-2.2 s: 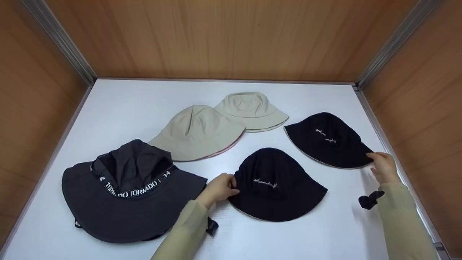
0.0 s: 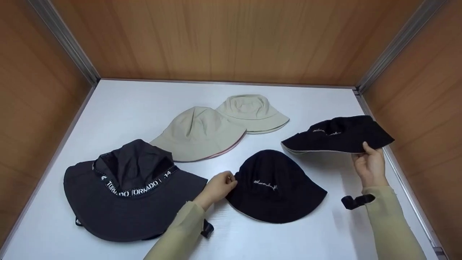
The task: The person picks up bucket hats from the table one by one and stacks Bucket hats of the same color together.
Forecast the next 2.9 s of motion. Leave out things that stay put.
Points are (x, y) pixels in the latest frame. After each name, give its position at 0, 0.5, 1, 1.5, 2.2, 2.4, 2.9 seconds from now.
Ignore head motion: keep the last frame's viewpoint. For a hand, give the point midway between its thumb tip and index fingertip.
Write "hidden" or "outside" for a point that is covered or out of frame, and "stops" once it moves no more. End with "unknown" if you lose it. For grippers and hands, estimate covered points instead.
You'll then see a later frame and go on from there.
black bucket hat with white script: hidden hidden (304, 149) (292, 159) (282, 165) (278, 170) (275, 186)
left hand: (233, 183) (234, 167) (245, 157) (260, 166) (253, 154) (258, 158) (266, 173)

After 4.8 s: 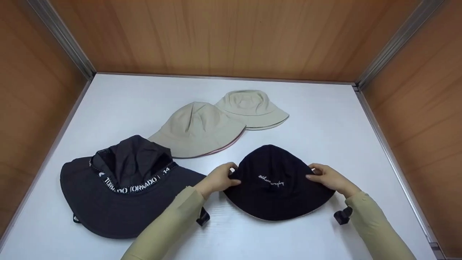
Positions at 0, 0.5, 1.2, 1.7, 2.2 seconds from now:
left hand: (237, 177) (231, 179) (230, 179) (219, 181) (218, 184)
right hand: (301, 173) (301, 173) (302, 170) (293, 178) (296, 159)

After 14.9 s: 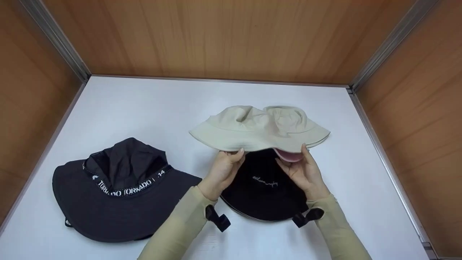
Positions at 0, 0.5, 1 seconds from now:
beige bucket hat with pink lining: (247, 131) (266, 143) (279, 143)
left hand: (241, 144) (241, 155) (227, 156)

